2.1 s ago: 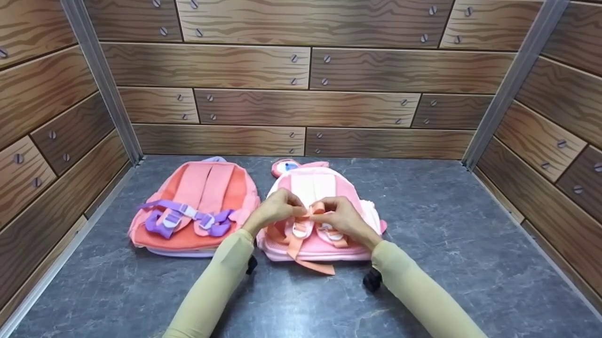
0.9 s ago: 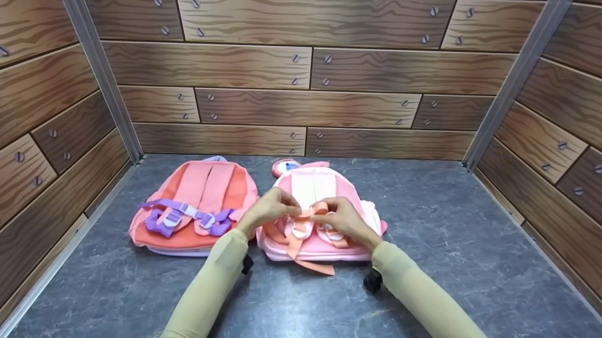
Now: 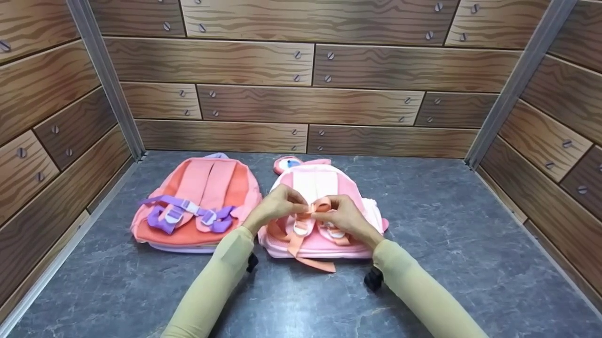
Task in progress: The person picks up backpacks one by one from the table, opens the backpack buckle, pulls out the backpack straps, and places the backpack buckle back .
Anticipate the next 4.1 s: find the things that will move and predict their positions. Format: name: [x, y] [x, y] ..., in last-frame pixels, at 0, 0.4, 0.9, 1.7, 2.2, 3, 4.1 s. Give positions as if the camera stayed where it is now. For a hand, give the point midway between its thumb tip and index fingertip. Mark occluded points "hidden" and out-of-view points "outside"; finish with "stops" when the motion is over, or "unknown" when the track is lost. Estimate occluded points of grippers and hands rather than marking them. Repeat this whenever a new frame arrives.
right hand: [323, 218] [322, 217] [323, 211] [334, 200] [348, 193] [326, 213] [324, 212]

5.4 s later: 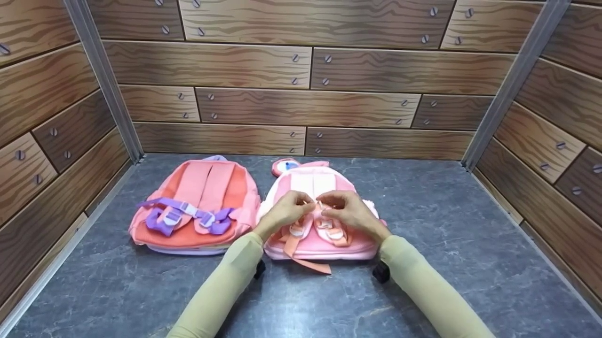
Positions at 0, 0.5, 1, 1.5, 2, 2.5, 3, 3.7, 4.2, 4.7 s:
right hand: [327, 209] [328, 209] [326, 211] [326, 213] [329, 211] [334, 207] [336, 204] [342, 203] [345, 203] [349, 205]

